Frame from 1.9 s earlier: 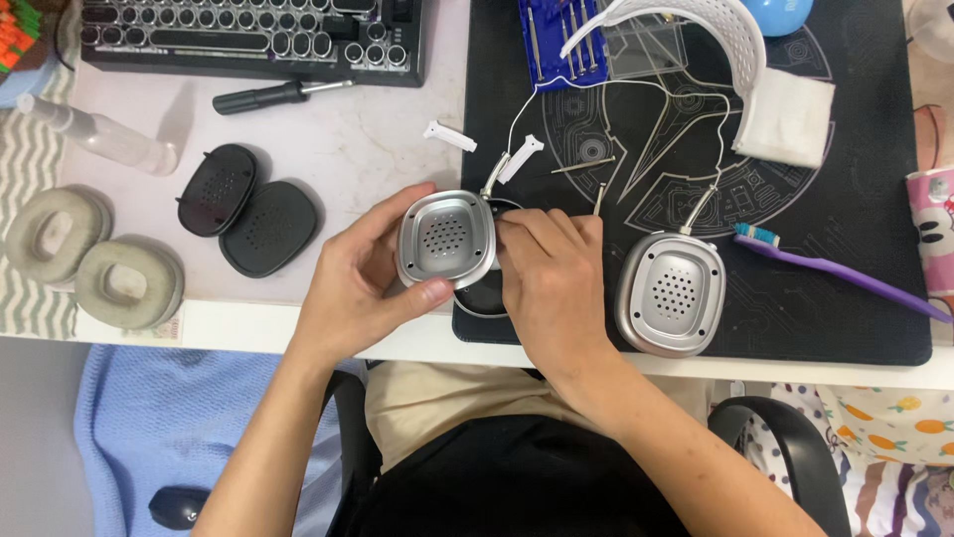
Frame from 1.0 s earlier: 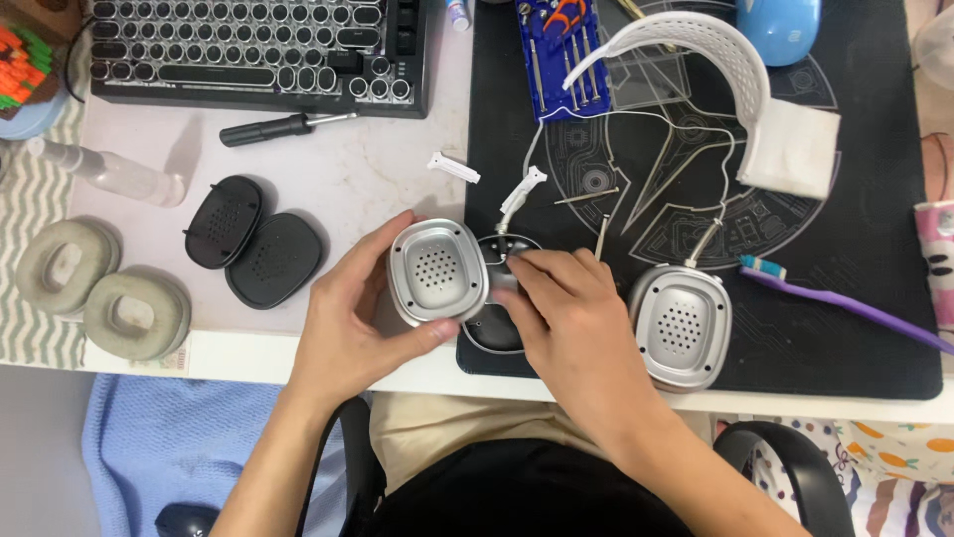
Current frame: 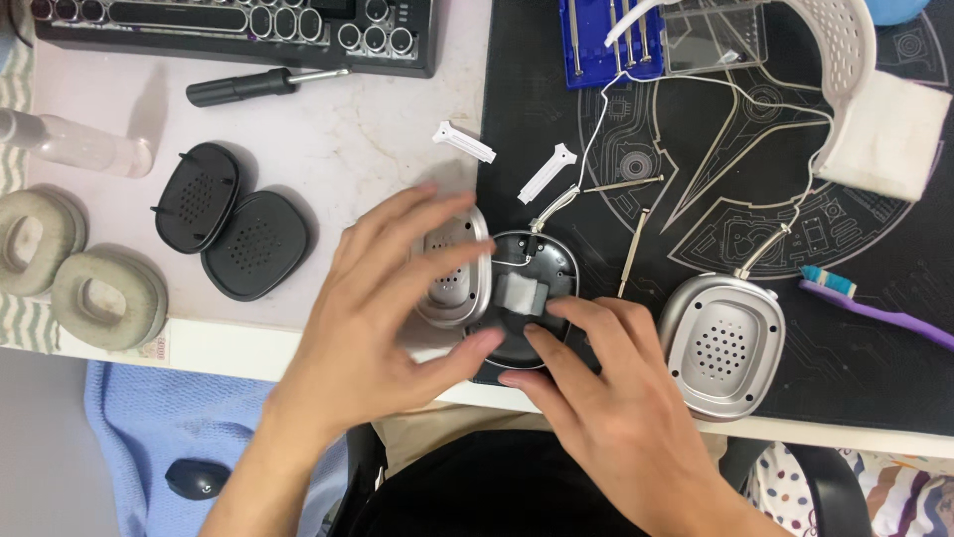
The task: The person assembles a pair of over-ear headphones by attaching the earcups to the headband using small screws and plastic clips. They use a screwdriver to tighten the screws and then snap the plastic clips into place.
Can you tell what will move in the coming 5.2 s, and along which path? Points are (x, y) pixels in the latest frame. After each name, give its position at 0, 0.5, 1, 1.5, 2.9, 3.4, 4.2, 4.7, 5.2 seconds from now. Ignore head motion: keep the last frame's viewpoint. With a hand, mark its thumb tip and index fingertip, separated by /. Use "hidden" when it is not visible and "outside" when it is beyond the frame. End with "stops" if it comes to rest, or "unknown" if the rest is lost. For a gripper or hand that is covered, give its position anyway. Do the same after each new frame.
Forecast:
silver earcup speaker plate: (452, 272) (461, 228) (470, 230) (476, 227) (457, 226) stops
earcup shell with metal stem: (528, 295) (538, 300) (539, 302) (544, 300) (536, 307) stops
thin white headphone wire: (708, 82) (708, 82) (708, 82) (708, 82) (736, 78) (728, 77) (754, 110) (741, 124) (760, 99)
left hand: (502, 330)/(490, 249) (525, 270)/(515, 270) (516, 285)/(519, 285) (532, 283)/(519, 282) (541, 277)/(512, 279) (540, 272)/(512, 277) (535, 269)/(503, 283) (537, 269)/(506, 280) (537, 272)/(510, 284)
right hand: (507, 377)/(530, 323) (488, 371)/(526, 327) (488, 365)/(528, 344) (489, 371)/(533, 343) (568, 247)/(539, 237) (600, 218)/(614, 217) (595, 241)/(653, 278) (599, 275)/(654, 309) (622, 230)/(690, 259)

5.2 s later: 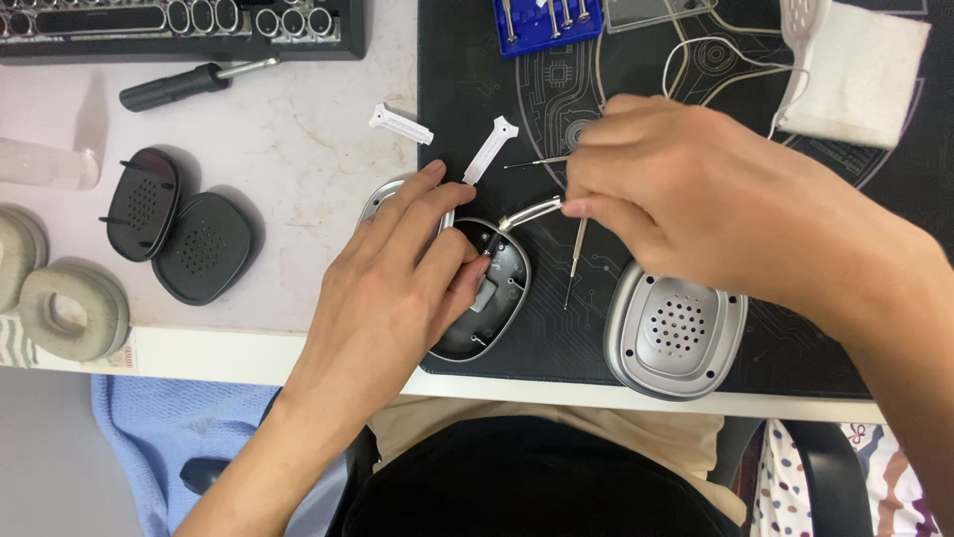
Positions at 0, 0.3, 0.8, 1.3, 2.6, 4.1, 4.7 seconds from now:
silver earcup speaker plate: (391, 206) (389, 203) (392, 199) (394, 193) (413, 259) (457, 303) (468, 289)
earcup shell with metal stem: (484, 292) (484, 292) (483, 297) (484, 295) (486, 299) (521, 298) (529, 294)
thin white headphone wire: (693, 42) (680, 33) (677, 32) (682, 30) (673, 23) stops
left hand: (480, 253)/(450, 268) (487, 259)/(463, 252) (476, 275)/(452, 276) (479, 273)/(463, 270) (425, 353)/(441, 172) (465, 383)/(493, 206) (490, 374)/(505, 185)
right hand: (559, 201)/(632, 226) (560, 235)/(512, 168) (561, 208)/(523, 215) (555, 201)/(539, 217) (576, 365)/(546, 327) (548, 341)/(534, 301) (553, 328)/(542, 297)

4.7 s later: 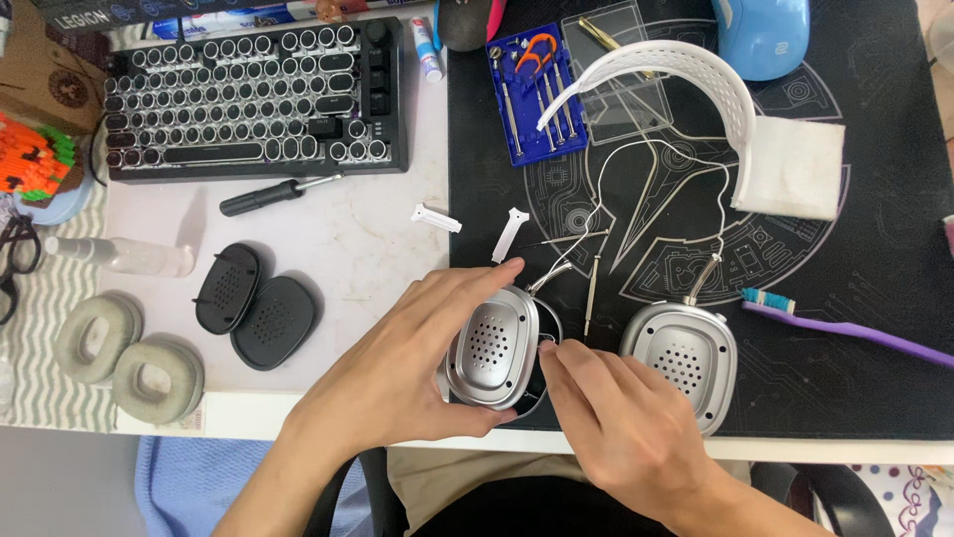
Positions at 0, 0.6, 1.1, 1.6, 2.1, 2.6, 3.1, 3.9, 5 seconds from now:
silver earcup speaker plate: (492, 346) (493, 347) (492, 349) (492, 351) (502, 364) (515, 366) (505, 364) stops
earcup shell with metal stem: (541, 349) (544, 340) (537, 345) (545, 346) (547, 369) (548, 375) hidden hidden hidden
left hand: (512, 420)/(518, 265) (506, 428)/(516, 267) (506, 426)/(515, 268) (507, 429)/(515, 275) (510, 447)/(543, 306) (518, 459)/(548, 313) (542, 443)/(523, 308) (532, 431)/(513, 303) (521, 433)/(512, 302)
right hand: (563, 377)/(553, 352) (563, 376)/(555, 348) (554, 356)/(553, 360) (570, 428)/(548, 393) (546, 431)/(556, 399) (572, 449)/(557, 412) (642, 435)/(639, 416) (529, 409)/(549, 361) (540, 409)/(553, 352)

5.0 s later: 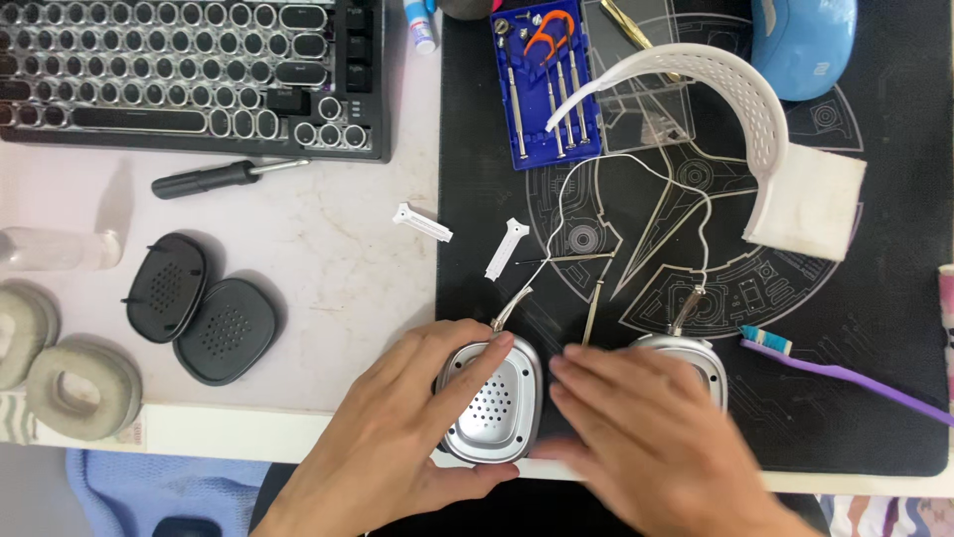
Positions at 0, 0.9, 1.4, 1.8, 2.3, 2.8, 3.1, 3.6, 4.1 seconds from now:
silver earcup speaker plate: (492, 401) (487, 402) (484, 404) (484, 402) (478, 396) (470, 407) (466, 411) stops
thin silver precision screwdriver: (592, 313) (592, 313) (592, 313) (592, 313) (573, 345) (512, 367) hidden hidden hidden
left hand: (509, 471)/(510, 337) (519, 466)/(495, 357) (515, 473)/(494, 359) (516, 472)/(494, 358) (513, 466)/(472, 338) (509, 474)/(466, 345) stops
right hand: (533, 450)/(551, 391) (558, 287)/(546, 294) (588, 277)/(553, 279) (567, 273)/(537, 258) (627, 303)/(604, 329) (581, 339)/(561, 365) (550, 357)/(555, 373) (477, 390)/(531, 354) (547, 353)/(544, 363)

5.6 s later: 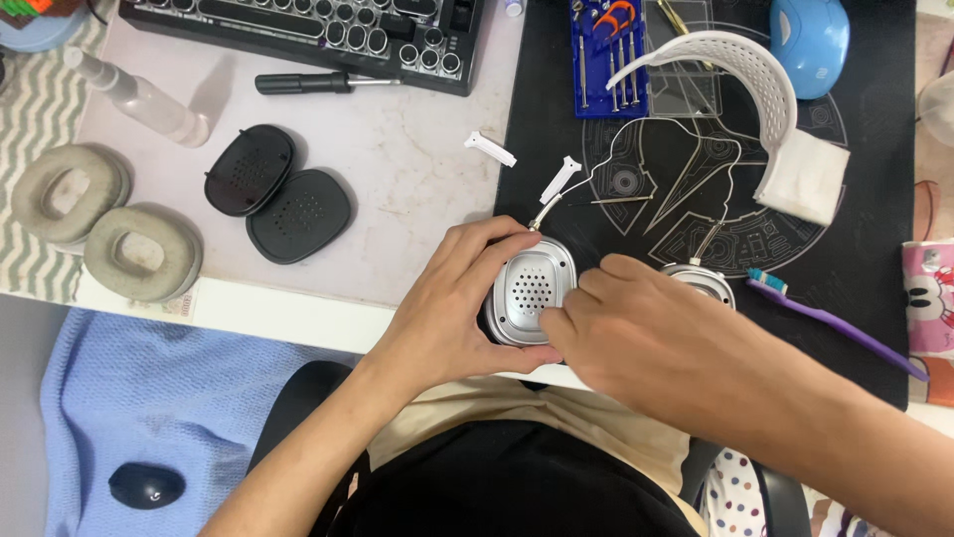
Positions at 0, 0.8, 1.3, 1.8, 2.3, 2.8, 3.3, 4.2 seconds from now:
silver earcup speaker plate: (534, 291) (534, 293) (530, 300) (531, 305) (531, 303) (529, 307) (510, 286) (519, 280)
left hand: (560, 351)/(538, 238) (555, 359)/(532, 241) (530, 378)/(506, 211) (527, 376)/(497, 206) (529, 374)/(474, 188) (529, 371)/(468, 183) (528, 372)/(475, 188) (525, 363)/(481, 194)
right hand: (582, 325)/(597, 349) (561, 335)/(613, 335) (579, 254)/(539, 270) (534, 256)/(532, 273) (540, 255)/(511, 257) (542, 257)/(532, 272) (536, 310)/(541, 329) (515, 315)/(512, 325)

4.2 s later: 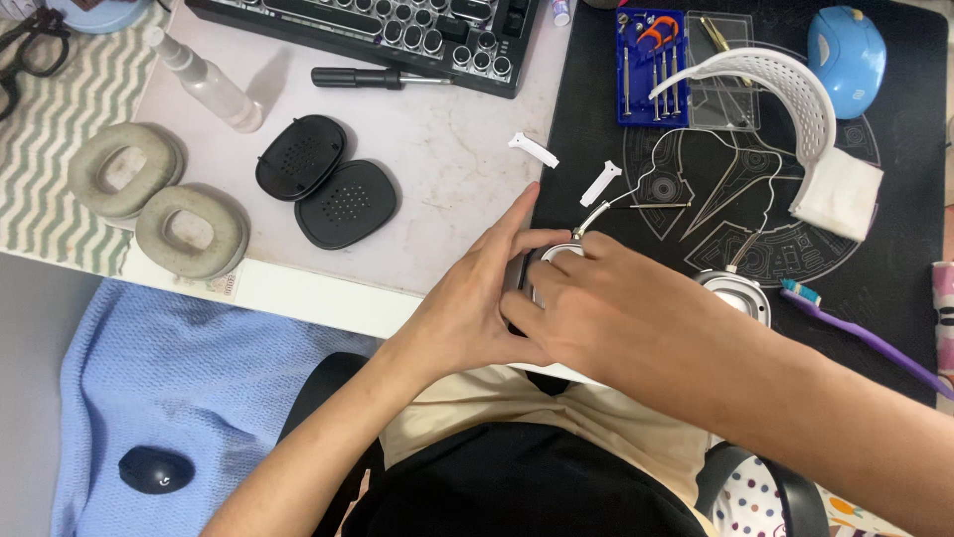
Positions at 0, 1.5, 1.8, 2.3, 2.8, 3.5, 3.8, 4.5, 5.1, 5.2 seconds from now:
white plastic clip: (532, 149) (532, 149) (532, 149) (544, 146) (607, 93) (592, 106) (612, 63) (612, 63) hidden hidden
white perforated headband: (780, 69) (780, 69) (780, 69) (780, 69) (780, 69) (778, 66) (754, 59) (720, 124) (706, 83) (713, 81)
left hand: (566, 355)/(534, 187) (597, 214)/(601, 152) (548, 176)/(557, 146) (546, 143)/(570, 116) (612, 105)/(623, 95) (581, 157)/(591, 116) (606, 125)/(617, 84) (616, 106)/(637, 108) (616, 95)/(636, 108) (623, 85)/(643, 108)
right hand: (556, 309)/(553, 318) (836, 167)/(832, 153) (712, 169)/(677, 157) (682, 152)/(642, 134) (763, 113)/(754, 99) (837, 73)/(836, 68) (843, 53)/(842, 53) (836, 82)/(763, 103) (769, 165)/(790, 76) (768, 169)/(795, 82)

